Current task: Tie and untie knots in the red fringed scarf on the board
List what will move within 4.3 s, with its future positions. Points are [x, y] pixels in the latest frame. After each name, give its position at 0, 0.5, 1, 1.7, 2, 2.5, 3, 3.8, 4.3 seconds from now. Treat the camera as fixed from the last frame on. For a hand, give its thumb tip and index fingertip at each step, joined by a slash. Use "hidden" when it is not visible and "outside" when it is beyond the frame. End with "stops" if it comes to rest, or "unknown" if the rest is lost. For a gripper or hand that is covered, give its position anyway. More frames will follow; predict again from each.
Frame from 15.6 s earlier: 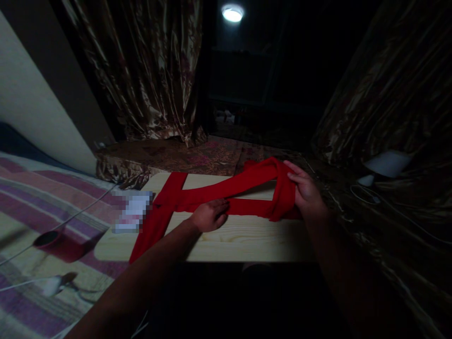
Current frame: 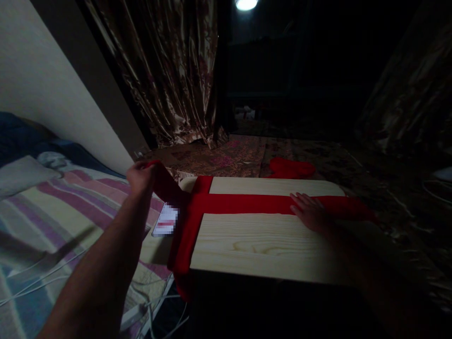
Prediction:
long red scarf: [247, 203] [260, 203] [261, 205] [258, 205] [261, 200] [257, 192] [255, 194] [253, 192] [256, 184]
left hand: [160, 168]/[155, 166] [287, 228]/[286, 225] [304, 253]/[301, 236] [223, 214]/[214, 205] [227, 203]/[222, 197] [228, 193]/[222, 187] [228, 195]/[220, 189] unknown
right hand: [294, 207]/[291, 195] [293, 207]/[291, 195] [292, 207]/[291, 195] [293, 207]/[292, 195] [292, 204]/[292, 193] [292, 194]/[295, 185] [267, 227]/[272, 220] [263, 192]/[259, 179] [263, 175]/[260, 162]

